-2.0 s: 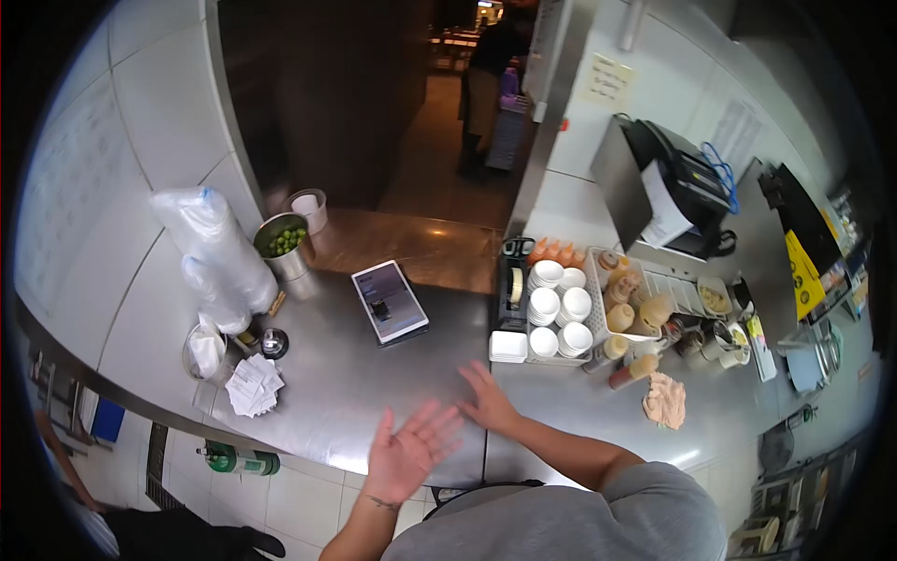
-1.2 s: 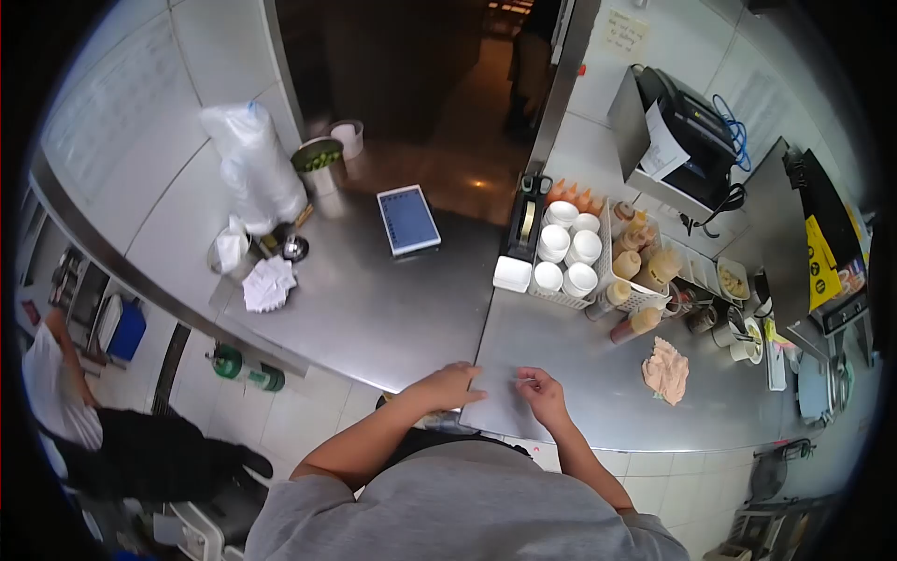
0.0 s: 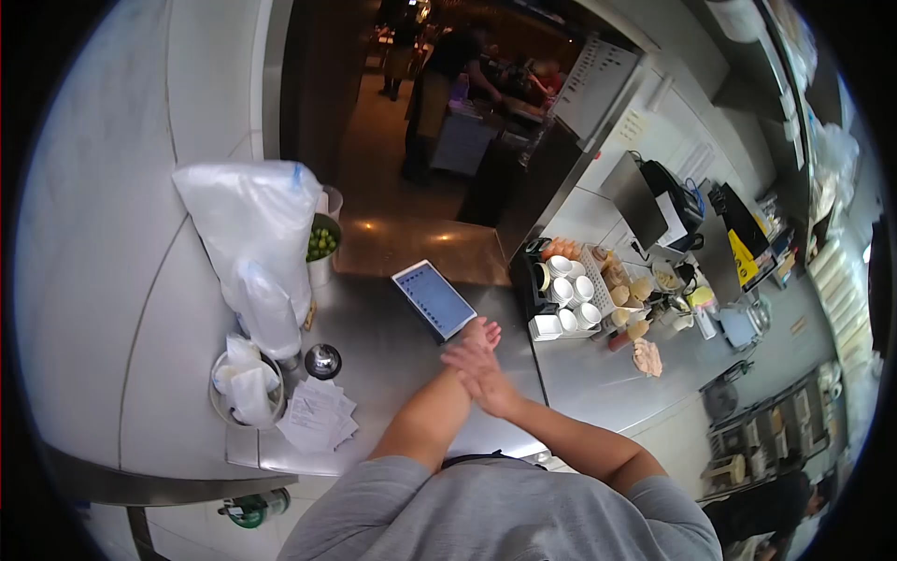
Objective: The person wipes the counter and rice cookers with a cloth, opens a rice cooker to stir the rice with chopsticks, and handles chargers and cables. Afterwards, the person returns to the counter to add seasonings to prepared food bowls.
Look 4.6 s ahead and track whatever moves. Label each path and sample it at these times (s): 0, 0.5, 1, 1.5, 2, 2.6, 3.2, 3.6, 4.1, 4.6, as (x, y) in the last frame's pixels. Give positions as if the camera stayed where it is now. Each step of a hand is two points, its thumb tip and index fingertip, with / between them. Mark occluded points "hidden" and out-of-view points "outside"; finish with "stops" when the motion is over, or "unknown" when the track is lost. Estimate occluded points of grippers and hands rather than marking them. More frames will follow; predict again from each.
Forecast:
white tablet: (435, 299) (435, 299) (435, 299) (435, 299) (435, 299) (438, 300) (426, 275) stops
left hand: (479, 317)/(484, 318) (509, 328)/(517, 328) (575, 447)/(576, 453) (638, 475)/(636, 487) (534, 379)/(510, 365) (448, 341)/(434, 347) (422, 318)/(428, 327) (546, 395)/(548, 397) (633, 414)/(630, 414) (659, 359)/(650, 357)
right hand: (456, 379)/(447, 357) (429, 424)/(412, 396) (447, 446)/(437, 445) (556, 450)/(536, 449) (617, 480)/(605, 461) (585, 426)/(579, 409) (555, 416)/(564, 397) (592, 438)/(603, 420) (596, 524)/(596, 525) (669, 470)/(666, 469)

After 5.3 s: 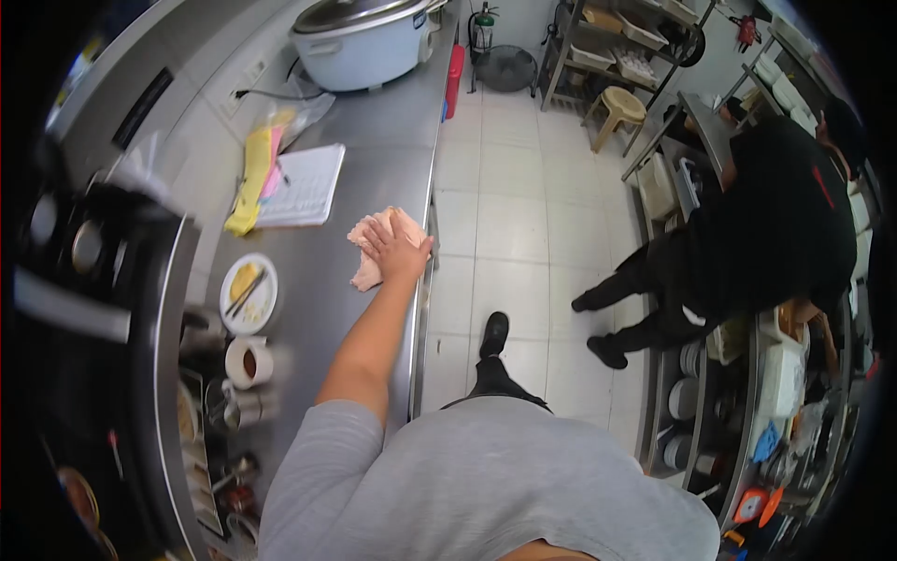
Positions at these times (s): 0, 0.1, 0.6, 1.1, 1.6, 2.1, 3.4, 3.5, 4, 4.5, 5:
peach and green cleaning cloth: (384, 244) (395, 205) (421, 93) (441, 43) (466, 9) (408, 83) stops
mint green towel: hidden hidden outside outside outside outside (254, 44) (252, 59) (353, 49) (335, 63) (280, 81)
left hand: (427, 242)/(391, 213) (436, 209)/(406, 178) (444, 97)/(432, 74) (454, 48)/(452, 33) (464, 11)/(466, 2) (419, 75)/(390, 67) outside (392, 0)/outside outside outside (320, 12)/(307, 32)
right hand: (588, 437)/(590, 440) (579, 412)/(580, 414) (548, 163)/(550, 163) (569, 168)/(570, 175) (538, 51)/(540, 55) outside (312, 6)/(302, 15) (312, 13)/(307, 23) outside outside outside

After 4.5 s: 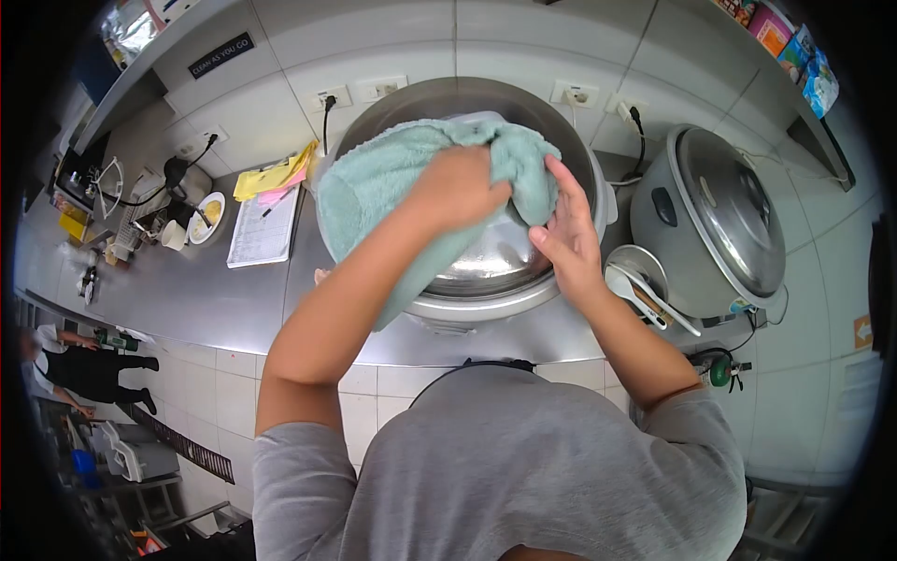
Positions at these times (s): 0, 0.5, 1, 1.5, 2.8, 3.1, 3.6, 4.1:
mint green towel: (421, 189) (360, 135) (497, 125) (424, 175) (460, 158) (462, 146) (456, 139) hidden
left hand: (507, 193)/(488, 154) (373, 121)/(361, 128) (541, 180)/(549, 138) (502, 213)/(466, 166) (481, 162)/(475, 105) (471, 130)/(471, 115) (453, 136)/(452, 101) unknown
right hand: (533, 235)/(556, 163) (525, 257)/(547, 204) (521, 258)/(546, 209) (516, 259)/(542, 212) (593, 171)/(625, 138) (584, 235)/(593, 203) (758, 183)/(767, 172) (749, 173)/(748, 158)

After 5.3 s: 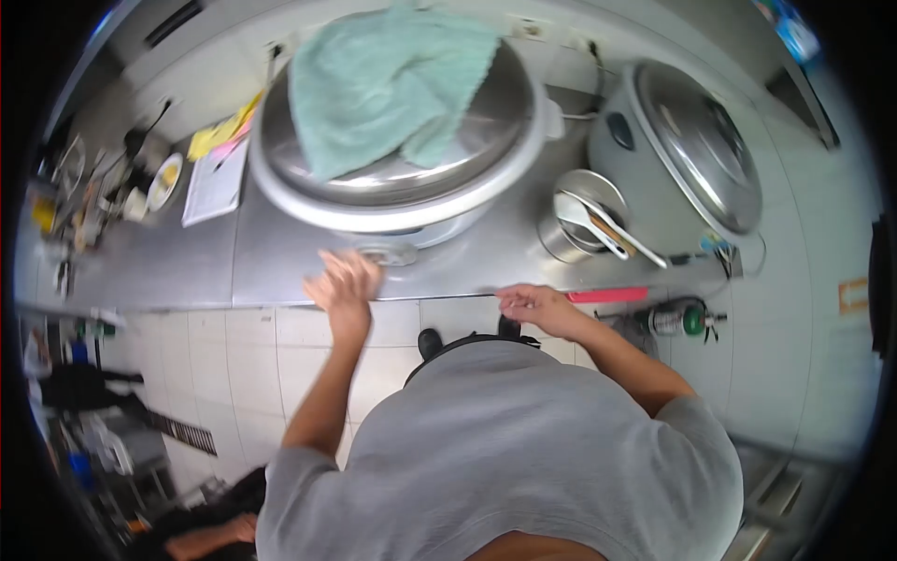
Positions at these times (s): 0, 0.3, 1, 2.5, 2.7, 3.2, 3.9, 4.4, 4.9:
peach and green cleaning cloth: (345, 275) (547, 277) (598, 232) (586, 235) (600, 247) stops
steel pot with rice paddles: (583, 216) (583, 216) (568, 230) (529, 278) (544, 250) (559, 221) stops
steel rice cooker lid with black handle: (698, 144) (698, 144) (698, 144) (698, 144) (693, 147) (685, 132) (401, 78) (419, 67) (419, 67)
left hand: (355, 294)/(358, 266) (541, 305)/(550, 270) (549, 259)/(532, 227) (516, 320)/(499, 288) (532, 288)/(512, 256) (528, 248)/(493, 245) (418, 340)/(412, 323) (459, 287)/(457, 270) (537, 235)/(531, 217)
right hand: (511, 308)/(503, 287) (566, 279)/(542, 268) (593, 247)/(589, 228) (618, 245)/(610, 228) (754, 147)/(759, 137) (738, 107)/(734, 90) (416, 8)/outside (574, 219)/(573, 216) (584, 244)/(579, 227)

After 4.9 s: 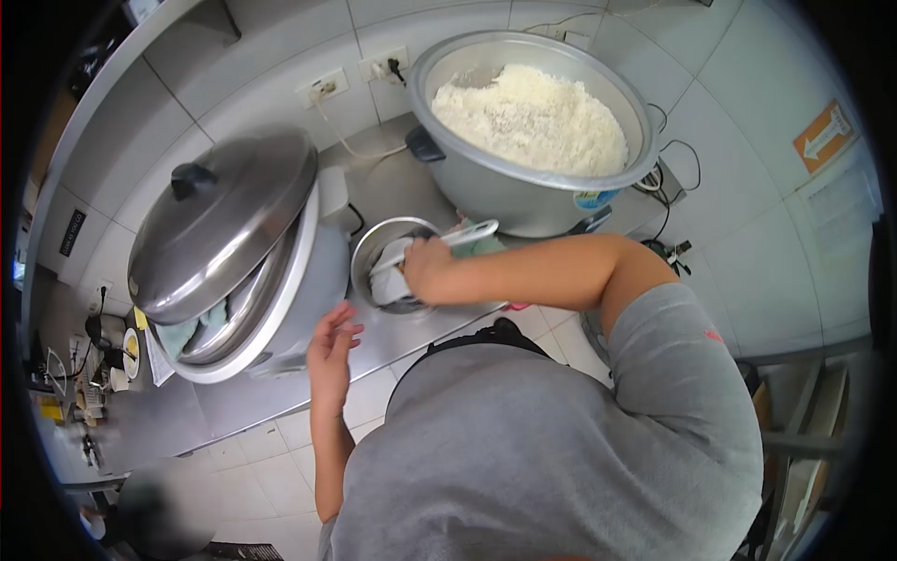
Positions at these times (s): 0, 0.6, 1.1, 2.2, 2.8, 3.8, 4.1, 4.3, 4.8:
wooden chopsticks: hidden (519, 168) (615, 126) (458, 90) hidden hidden (482, 123) (428, 104) (545, 156)
left hand: (346, 323)/(344, 304) (364, 259)/(349, 248) (442, 139)/(414, 119) (393, 147)/(360, 133) (380, 158)/(352, 141) (385, 151)/(360, 132) (383, 148)/(358, 131) (389, 136)/(361, 124) (368, 153)/(346, 135)
right hand: (435, 286)/(427, 269) (567, 160)/(533, 157) (650, 132)/(644, 121) (481, 81)/(474, 79) (469, 139)/(469, 136) (488, 145)/(489, 142) (501, 110)/(502, 107) (451, 102)/(449, 103) (617, 83)/(610, 69)

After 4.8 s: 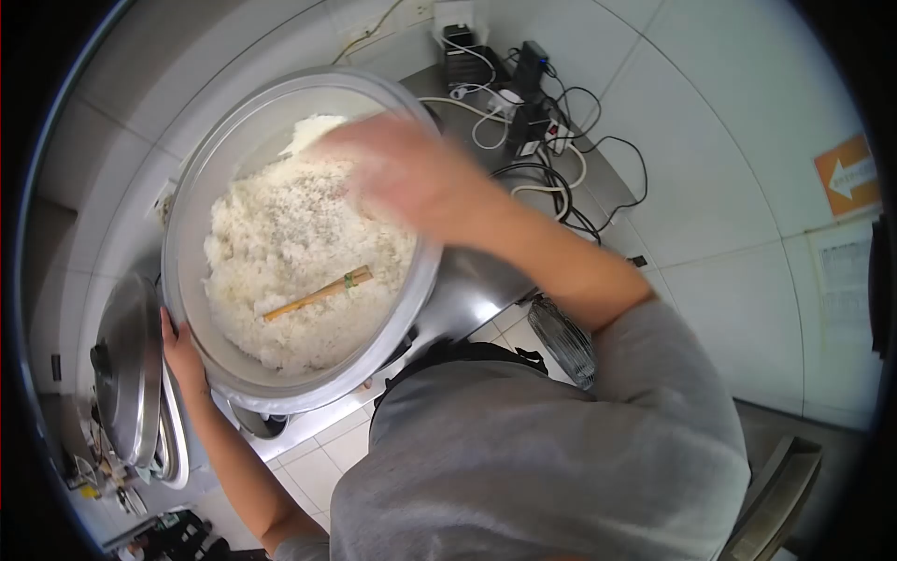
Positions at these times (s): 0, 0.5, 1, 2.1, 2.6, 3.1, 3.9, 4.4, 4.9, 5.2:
power bank with white cable: (458, 38) (458, 38) (458, 38) (458, 38) (458, 38) (458, 38) (450, 34) (468, 19) (494, 0) (577, 62)
left hand: (182, 325)/(165, 307) (182, 324)/(165, 307) (183, 325)/(165, 306) (179, 307)/(160, 293) (49, 294)/(211, 78) outside unknown
right hand: (358, 177)/(339, 153) (515, 132)/(544, 122) (506, 156)/(542, 130) (517, 316)/(522, 285) (503, 53)/(495, 38) (443, 37)/(463, 31) (445, 33)/(464, 28) (436, 3)/outside outside (600, 67)/(585, 51)

